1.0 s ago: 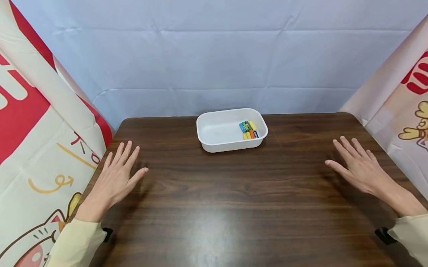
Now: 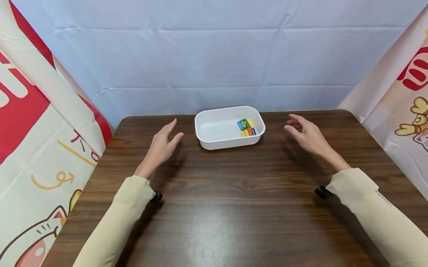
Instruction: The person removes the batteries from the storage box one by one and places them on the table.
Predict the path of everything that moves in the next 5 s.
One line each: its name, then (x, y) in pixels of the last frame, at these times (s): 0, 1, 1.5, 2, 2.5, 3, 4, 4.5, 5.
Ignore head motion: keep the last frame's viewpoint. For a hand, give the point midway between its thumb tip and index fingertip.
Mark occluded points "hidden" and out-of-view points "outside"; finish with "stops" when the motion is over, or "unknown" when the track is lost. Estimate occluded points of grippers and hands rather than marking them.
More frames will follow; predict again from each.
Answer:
white plastic storage box: (229, 128) (229, 127) (230, 128) (231, 129) (233, 134) (236, 141) (244, 158) (248, 164) (254, 169)
left hand: (184, 126) (202, 126) (203, 126) (203, 128) (205, 133) (207, 139) (211, 155) (214, 162) (218, 166)
right hand: (292, 120) (267, 121) (266, 122) (268, 125) (271, 130) (277, 139) (287, 159) (293, 167) (299, 173)

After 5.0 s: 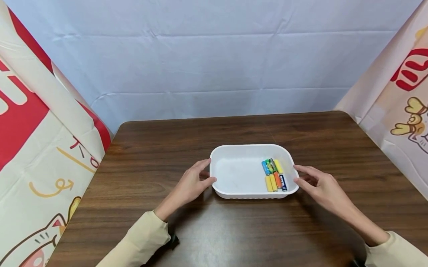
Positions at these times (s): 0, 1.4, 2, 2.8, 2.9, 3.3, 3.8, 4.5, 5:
white plastic storage box: (254, 171) (264, 175) stops
light blue battery: (265, 168) (265, 168) (265, 168) (265, 168) (265, 168) (265, 168) (282, 168) stops
left hand: (219, 168) (228, 169) (257, 167) (277, 168) (277, 169) (277, 169) (278, 172) stops
right hand: (299, 174) (308, 175) stops

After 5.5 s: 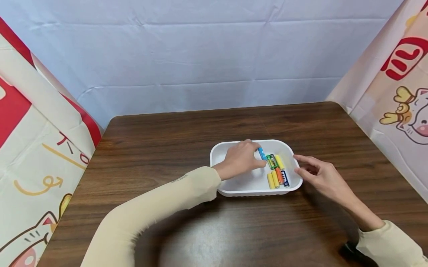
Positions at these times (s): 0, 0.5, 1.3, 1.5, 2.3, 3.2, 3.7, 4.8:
light blue battery: (262, 154) (232, 140) (177, 149) (175, 157) (170, 162) stops
left hand: (267, 156) (238, 143) (184, 150) (182, 158) (176, 165) (175, 162) (175, 162) (177, 159)

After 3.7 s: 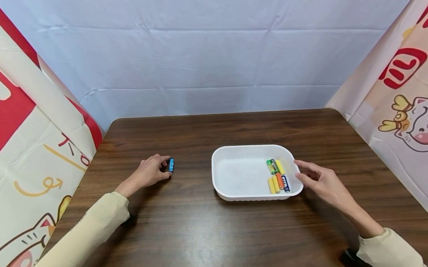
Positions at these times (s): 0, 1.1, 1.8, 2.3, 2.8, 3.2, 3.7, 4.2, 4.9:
left hand: (176, 165) (178, 162) (219, 159) (255, 170) (269, 176) (274, 182) stops

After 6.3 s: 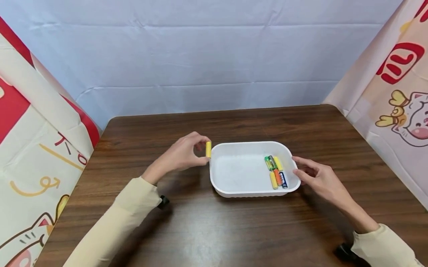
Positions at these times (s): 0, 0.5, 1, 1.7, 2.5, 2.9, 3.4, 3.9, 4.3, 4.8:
yellow battery: (209, 149) (170, 152) (163, 160) (165, 164) stops
left hand: (214, 152) (176, 154) (168, 161) (170, 163) (168, 160) (176, 153) (203, 148) (233, 154) (256, 163) (270, 174)

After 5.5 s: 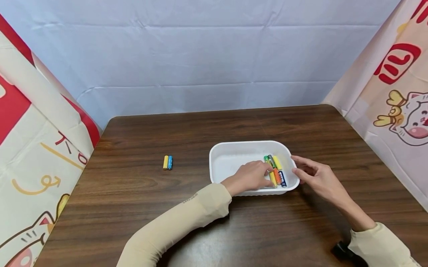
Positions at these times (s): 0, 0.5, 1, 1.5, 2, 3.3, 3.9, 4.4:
yellow battery: (273, 179) (273, 178) (273, 178) (271, 175) (246, 158) (159, 157) (160, 162) (161, 162)
left hand: (278, 179) (278, 180) (278, 180) (275, 176) (250, 160) (163, 159) (165, 163) (166, 163)

